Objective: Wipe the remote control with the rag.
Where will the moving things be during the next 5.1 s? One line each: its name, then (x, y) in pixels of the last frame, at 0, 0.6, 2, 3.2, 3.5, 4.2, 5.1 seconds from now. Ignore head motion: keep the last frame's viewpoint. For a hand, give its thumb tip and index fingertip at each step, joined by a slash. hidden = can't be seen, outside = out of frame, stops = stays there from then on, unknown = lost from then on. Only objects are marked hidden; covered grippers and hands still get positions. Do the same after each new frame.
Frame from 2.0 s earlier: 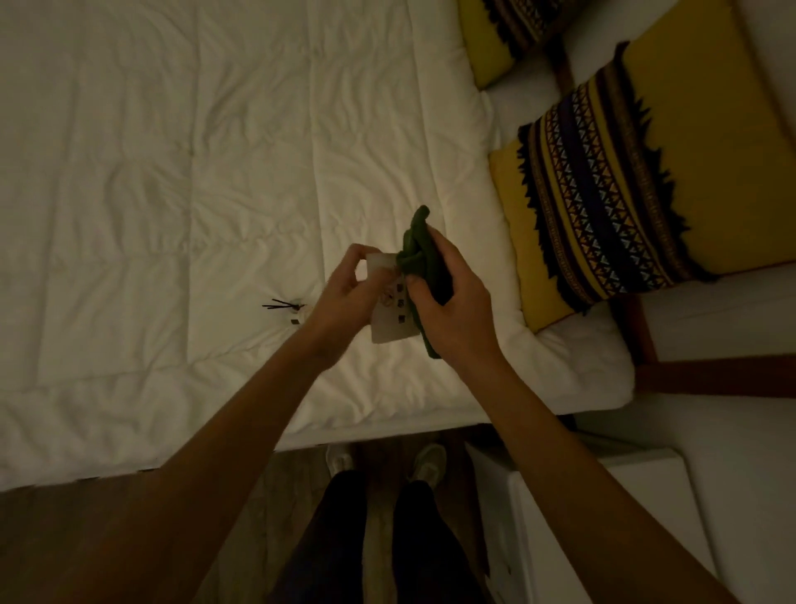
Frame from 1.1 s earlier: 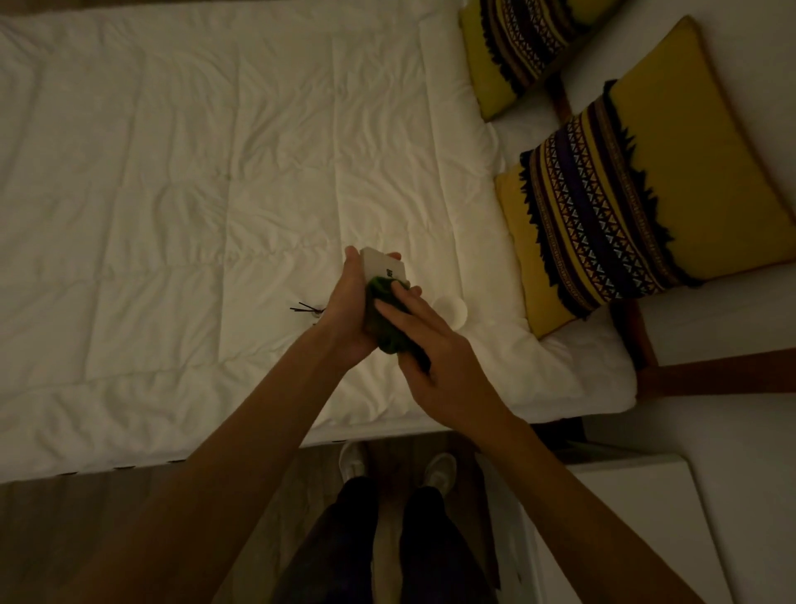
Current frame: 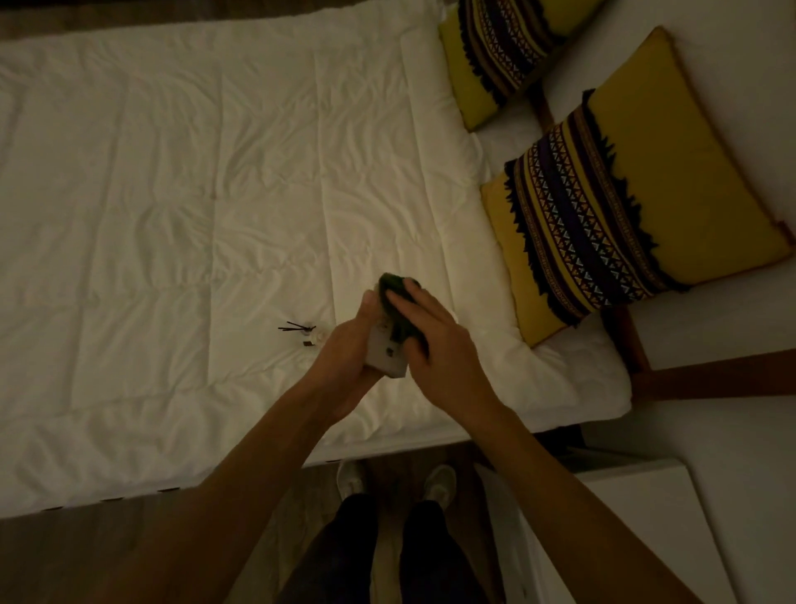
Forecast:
small white no-smoking sign: (387, 339) (403, 335) (392, 337) (408, 324) (399, 346) (400, 359) (404, 381)
green rag: (400, 311) (441, 362) (423, 371) (410, 361) (436, 379) (447, 398) (436, 362)
left hand: (370, 292)/(408, 301) (386, 323)/(407, 322) (363, 316)/(404, 331) (379, 330)/(413, 332) (393, 335)/(418, 339) (387, 356)/(403, 353) (416, 374)/(407, 373)
right hand: (414, 336)/(394, 288) (448, 343)/(447, 303) (411, 399)/(369, 380) (399, 383)/(403, 332) (426, 367)/(425, 323) (439, 362)/(431, 337) (431, 369)/(420, 341)

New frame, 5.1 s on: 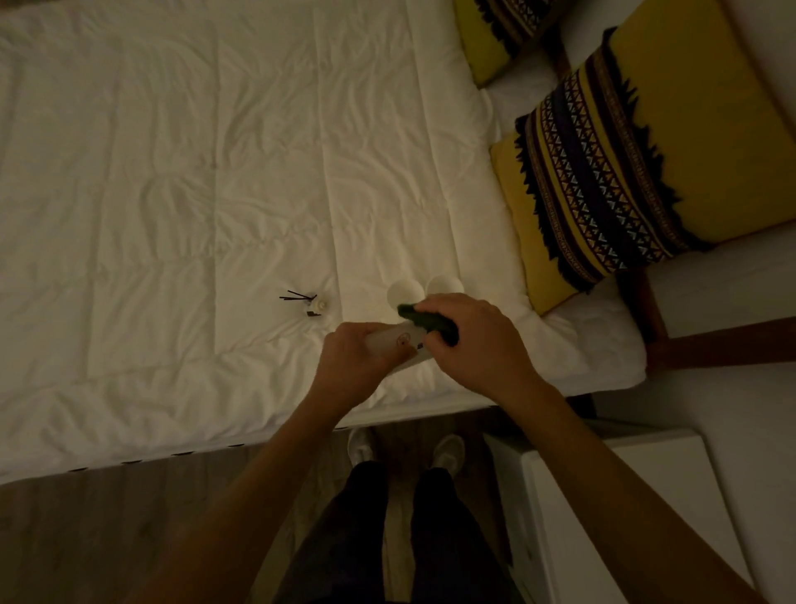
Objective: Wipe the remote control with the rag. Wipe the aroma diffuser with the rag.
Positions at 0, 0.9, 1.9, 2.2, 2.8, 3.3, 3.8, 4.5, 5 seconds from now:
small white no-smoking sign: (398, 344) (366, 308) (375, 302) (351, 291) (351, 291) (351, 291) (351, 291) hidden hidden
green rag: (432, 325) (441, 320) (410, 303) (395, 301) (371, 319) (374, 315) (344, 269) (378, 276) (418, 284)
glass reed diffuser with white rose: (316, 305) (316, 305) (316, 305) (316, 305) (318, 305) (310, 300) (301, 247) (342, 274) (393, 258)
left hand: (412, 337)/(403, 337) (357, 314)/(357, 300) (357, 311)/(364, 296) (353, 337)/(346, 336) (331, 326)/(308, 303) (313, 303)/(310, 295) (301, 246)/(302, 231) (357, 268)/(347, 234) (408, 247)/(388, 214)
right hand: (426, 331)/(416, 304) (434, 303)/(423, 284) (405, 289)/(395, 275) (387, 283)/(377, 270) (363, 300)/(353, 287) (370, 298)/(361, 283) (345, 252)/(342, 224) (374, 234)/(365, 226) (443, 220)/(427, 211)

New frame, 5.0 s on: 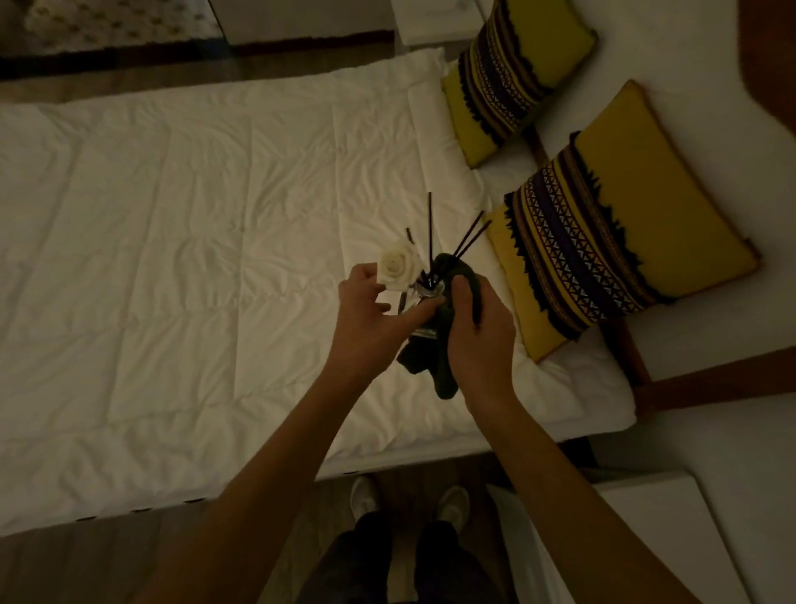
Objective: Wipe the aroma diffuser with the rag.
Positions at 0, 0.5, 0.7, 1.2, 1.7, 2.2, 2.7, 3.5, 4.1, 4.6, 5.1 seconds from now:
green rag: (442, 326) (454, 352) (439, 322) (425, 319) (438, 349) (443, 334) (460, 345) (468, 365) (477, 339) (460, 366) (448, 368)
glass reed diffuser with white rose: (424, 306) (434, 326) (419, 305) (418, 296) (417, 309) (432, 295) (435, 311) (439, 332) (436, 322) (436, 330) (440, 311)
left hand: (435, 298)/(420, 274) (433, 317)/(434, 295) (421, 300)/(425, 291) (425, 294)/(429, 277) (419, 306)/(428, 276) (443, 294)/(448, 260) (456, 321)/(446, 285) (447, 335)/(447, 303) (448, 318)/(434, 296) (435, 332)/(435, 306) (451, 306)/(433, 275)
right hand: (461, 279)/(447, 272) (459, 290)/(442, 298) (429, 320)/(439, 285) (413, 342)/(445, 284) (397, 356)/(413, 305) (408, 323)/(437, 268) (436, 343)/(446, 276) (435, 371)/(435, 290) (440, 357)/(463, 297) (442, 377)/(426, 311) (417, 347)/(441, 321)

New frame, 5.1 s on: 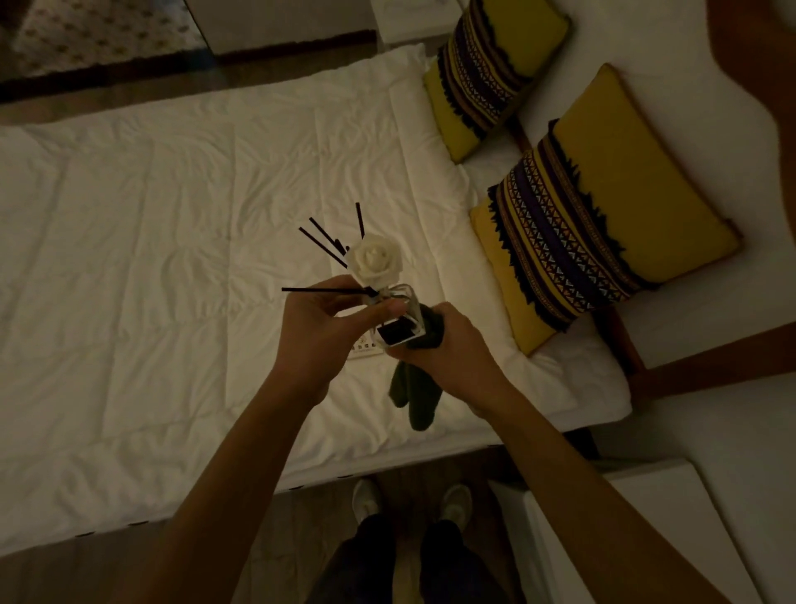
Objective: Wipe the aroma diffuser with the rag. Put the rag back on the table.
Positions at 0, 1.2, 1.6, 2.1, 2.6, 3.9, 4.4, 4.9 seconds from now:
green rag: (419, 367) (392, 360) (389, 369) (418, 341) (379, 352) (304, 370) (95, 527) outside
glass reed diffuser with white rose: (394, 310) (379, 309) (370, 304) (341, 334) (313, 349) stops
left hand: (405, 304)/(388, 274) (380, 303)/(376, 278) (372, 297)/(367, 276) (350, 335)/(346, 312) (317, 356)/(309, 344) (317, 381)/(303, 370) (91, 549)/(63, 529) outside
right hand: (385, 347)/(412, 320) (396, 330)/(391, 310) (394, 354)/(387, 327) (415, 324)/(424, 302) (373, 336)/(381, 319) (310, 364)/(287, 304) (111, 527)/(81, 492) outside

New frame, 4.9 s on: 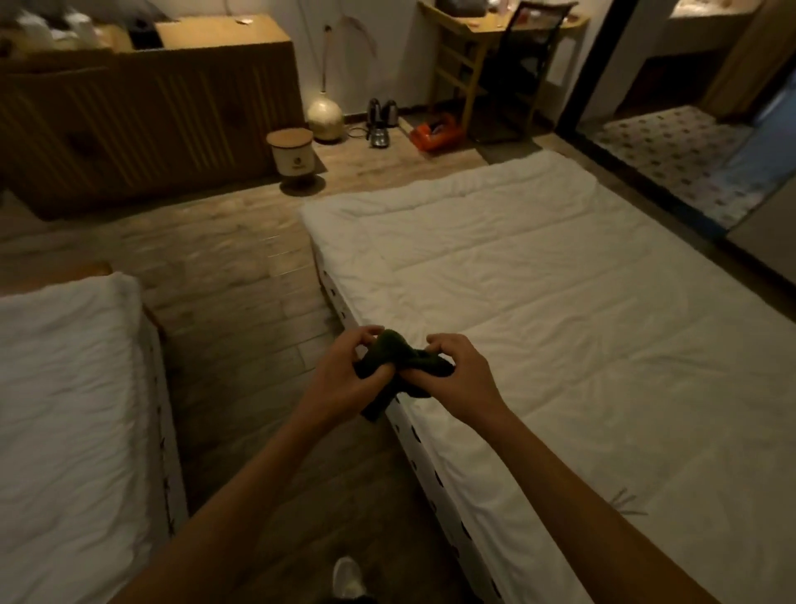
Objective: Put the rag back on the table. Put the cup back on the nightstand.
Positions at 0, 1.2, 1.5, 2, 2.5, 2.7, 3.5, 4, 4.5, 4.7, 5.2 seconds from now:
green rag: (397, 369) (265, 160) (230, 131) (212, 78) (205, 41) (202, 32) (199, 40) (203, 48) stops
left hand: (394, 366)/(389, 341) (250, 155)/(240, 157) (228, 121)/(217, 122) (198, 63)/(197, 64) (185, 34)/(188, 34) (183, 26)/(187, 26) (179, 28)/(181, 31) (182, 37)/(183, 37) (203, 11)/(203, 5) (216, 10)/(220, 6) (263, 27)/(280, 30)
right hand: (406, 371)/(424, 360) (275, 142)/(277, 129) (236, 127)/(237, 126) (227, 71)/(225, 74) (213, 33)/(214, 36) (212, 24)/(210, 24) (217, 32)/(215, 31) (217, 36)/(218, 38) (228, 17)/(240, 16) (242, 18)/(257, 15) (278, 49)/(295, 50)

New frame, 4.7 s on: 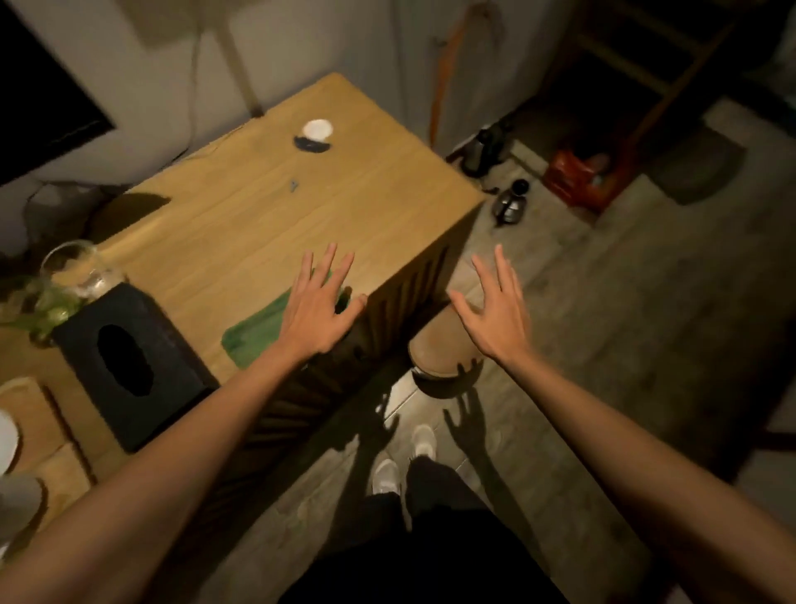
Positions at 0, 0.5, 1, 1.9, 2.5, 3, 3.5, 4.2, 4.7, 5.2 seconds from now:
left hand: (364, 294)/(349, 251) (694, 464)/(696, 401) outside outside unknown
right hand: (454, 293)/(477, 254) (794, 553)/outside outside unknown

